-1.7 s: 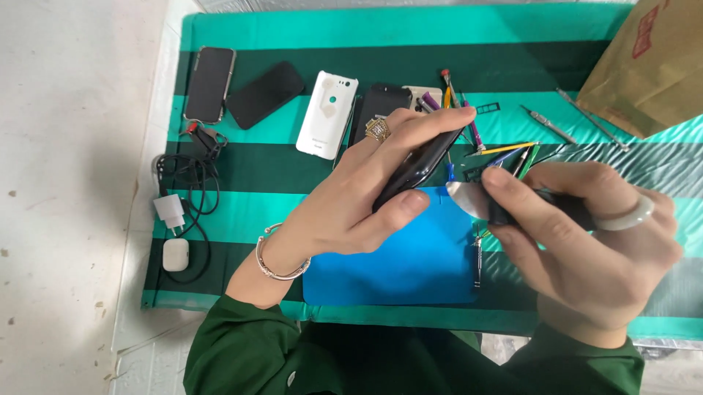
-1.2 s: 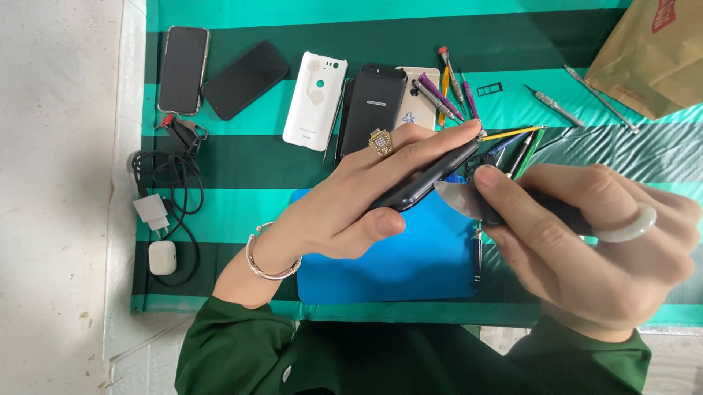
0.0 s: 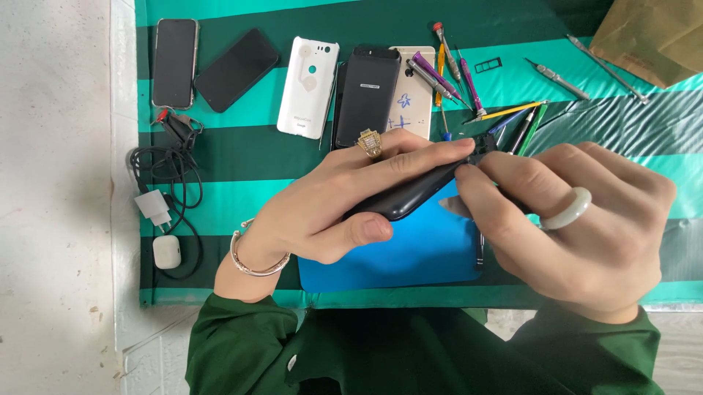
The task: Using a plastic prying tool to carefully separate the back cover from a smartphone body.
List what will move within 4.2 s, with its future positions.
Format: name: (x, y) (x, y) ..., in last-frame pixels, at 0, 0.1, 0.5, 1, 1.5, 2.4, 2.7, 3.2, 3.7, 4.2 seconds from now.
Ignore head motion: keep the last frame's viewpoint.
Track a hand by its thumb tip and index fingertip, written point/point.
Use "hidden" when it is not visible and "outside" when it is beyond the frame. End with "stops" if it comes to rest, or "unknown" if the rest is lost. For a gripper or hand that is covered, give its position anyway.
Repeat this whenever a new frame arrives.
black smartphone: (409, 194) (412, 194) (413, 194) (412, 199) (421, 197) (426, 194) (432, 191) (431, 195) (434, 205) (439, 205)
black-handled prying tool with flat blade: (507, 201) (509, 200) (513, 199) (512, 196) (516, 196) (504, 193) (509, 198) (507, 195) (515, 219) (513, 233)
left hand: (383, 234)/(457, 150) (385, 233)/(459, 149) (397, 231)/(461, 147) (401, 234)/(459, 150) (407, 229)/(466, 152) (424, 241)/(456, 143) (442, 238)/(450, 132) (435, 240)/(457, 142) (426, 250)/(463, 151) (425, 254)/(470, 157)
right hand: (489, 183)/(467, 176) (483, 183)/(463, 174) (465, 195)/(459, 168) (478, 183)/(461, 171) (473, 186)/(468, 172) (485, 173)/(463, 160) (491, 167)/(474, 167) (473, 159)/(471, 164) (465, 190)/(487, 176) (464, 199)/(478, 178)

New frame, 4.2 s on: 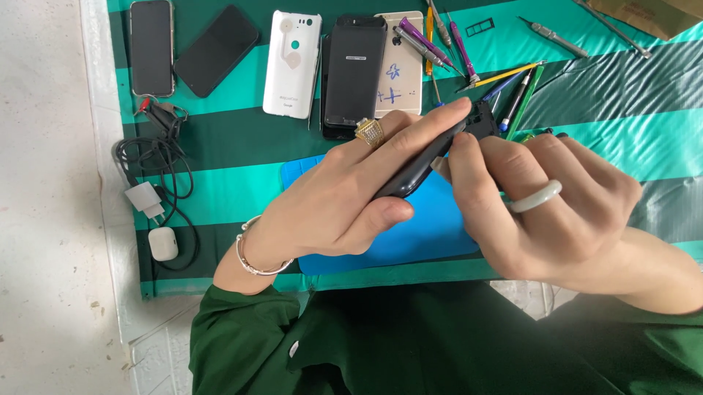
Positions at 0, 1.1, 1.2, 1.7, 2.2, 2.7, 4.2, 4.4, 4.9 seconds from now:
black smartphone: (418, 165) (424, 185) (424, 188) (430, 181) (430, 183) (439, 179) (440, 193) stops
black-handled prying tool with flat blade: (501, 191) (510, 189) (504, 192) (501, 196) (509, 197) (544, 203) (525, 191) (521, 186) (516, 182)
left hand: (404, 216)/(452, 112) (397, 212)/(467, 153) (398, 216)/(469, 160) (417, 231)/(464, 125) (425, 232)/(459, 124) (406, 231)/(472, 130) (424, 252)/(463, 132) (426, 250)/(464, 138) (433, 247)/(464, 140)
right hand: (448, 159)/(463, 135) (451, 181)/(460, 149) (453, 181)/(462, 152) (450, 174)/(470, 147) (454, 199)/(473, 159) (487, 188)/(505, 149) (504, 171)/(497, 150) (483, 184)/(484, 153) (475, 175)/(478, 149)

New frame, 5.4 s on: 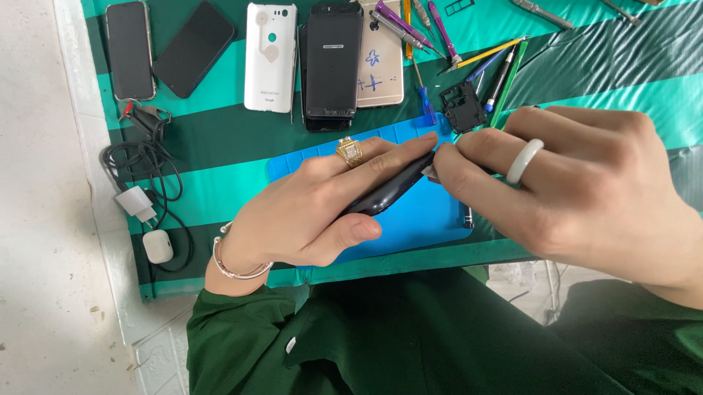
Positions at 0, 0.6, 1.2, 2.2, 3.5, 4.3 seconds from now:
black smartphone: (391, 189) (394, 204) (394, 214) (385, 220) (379, 222) (387, 197)
black-handled prying tool with flat blade: (489, 176) (491, 192) (488, 198) (488, 220) (490, 233) (487, 201)
left hand: (374, 232)/(424, 140) (367, 245)/(431, 161) (363, 258)/(432, 174) (342, 273)/(430, 173) (326, 272)/(425, 177) (351, 255)/(429, 141)
right hand: (436, 176)/(451, 151) (460, 238)/(446, 176) (455, 192)/(466, 187) (435, 204)/(462, 189) (427, 193)/(464, 192) (421, 191)/(452, 147)

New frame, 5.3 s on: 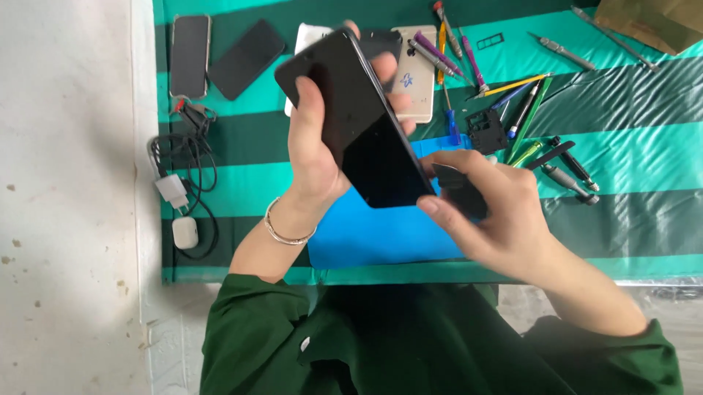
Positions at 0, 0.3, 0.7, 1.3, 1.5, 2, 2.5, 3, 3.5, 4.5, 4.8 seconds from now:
black smartphone: (355, 118) (361, 132) (385, 213) (404, 200) (407, 205) (410, 210) (410, 216) (411, 230) (411, 241) stops
black-handled prying tool with flat blade: (461, 191) (488, 168) (464, 186) (499, 214) (484, 224) (480, 226) (480, 235) (482, 238) (479, 232) (490, 237) (494, 245)
left hand: (305, 85)/(355, 39) (274, 124)/(332, 87) (376, 194)/(431, 197) (363, 228)/(420, 183) (363, 233)/(422, 187) (365, 236)/(424, 192) (368, 243)/(423, 198) (373, 256)/(424, 213) (378, 262)/(427, 222) (379, 260)/(433, 224) (378, 255)/(433, 234)
right hand: (426, 200)/(427, 165) (442, 168)/(443, 147) (427, 194)/(417, 166) (454, 203)/(458, 179) (448, 214)/(450, 196) (439, 224)/(441, 199) (442, 233)/(441, 208) (449, 239)/(444, 214) (464, 245)/(446, 214) (470, 243)/(462, 224) (473, 265)/(458, 230)

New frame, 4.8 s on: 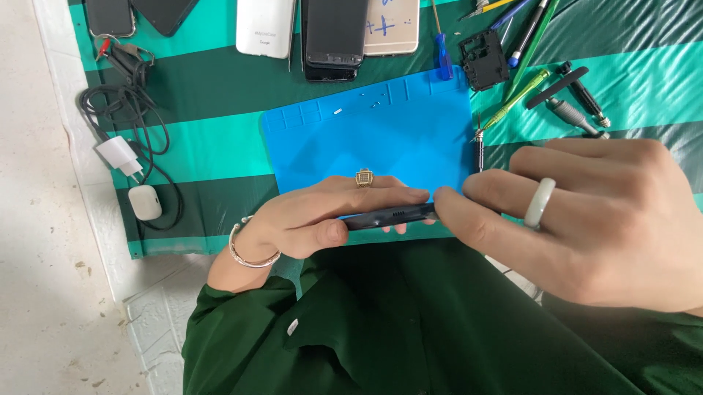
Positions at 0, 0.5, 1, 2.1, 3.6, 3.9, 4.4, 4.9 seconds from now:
black smartphone: (387, 216) (389, 196) (388, 197) (386, 218) (360, 224) (363, 229) (361, 227) (368, 221)
black-handled prying tool with flat blade: (492, 211) (488, 204) (484, 198) (503, 219) hidden hidden hidden hidden
left hand: (346, 235)/(416, 198) (352, 222)/(414, 173) (353, 223)/(411, 164) (330, 251)/(419, 191) (299, 278)/(398, 188) (313, 290)/(397, 189) (315, 287)/(392, 187) (329, 286)/(393, 178)
right hand: (465, 234)/(446, 195) (430, 214)/(445, 174) (427, 211)/(443, 168) (460, 210)/(466, 187) (467, 186)/(435, 180) (445, 189)/(438, 183) (451, 198)/(434, 188) (429, 193)/(435, 176)

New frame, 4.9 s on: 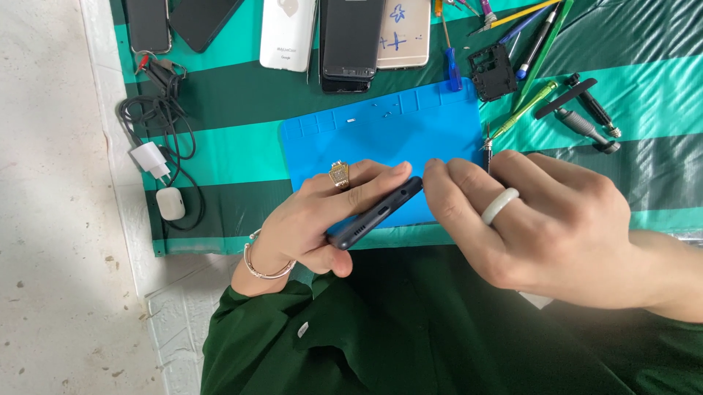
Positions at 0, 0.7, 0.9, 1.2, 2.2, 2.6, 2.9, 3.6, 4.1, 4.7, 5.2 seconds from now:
black smartphone: (375, 214) (378, 217) (386, 222) (393, 225) (404, 222) (397, 210) (404, 216) (406, 209) (400, 208) (405, 194) (400, 199)
black-handled prying tool with flat blade: hidden hidden (478, 205) (481, 202) (489, 195) (482, 194) (484, 211) (486, 210) (487, 200) (485, 187) hidden
left hand: (337, 272)/(400, 176) (350, 277)/(403, 175) (363, 290)/(406, 178) (377, 293)/(412, 181) (397, 291)/(422, 174) (374, 276)/(410, 164) (389, 283)/(417, 173) (413, 269)/(419, 164) (401, 268)/(419, 165) (407, 261)/(422, 154) (396, 257)/(422, 164)
right hand: (432, 189)/(438, 173) (439, 183)/(438, 169) (430, 182)/(440, 163) (453, 170)/(445, 152) (460, 174)/(450, 149) (459, 219)/(446, 150) (454, 226)/(455, 167) (443, 222)/(453, 165) (440, 211)/(445, 166) (443, 189)/(448, 150) (456, 184)/(445, 154)

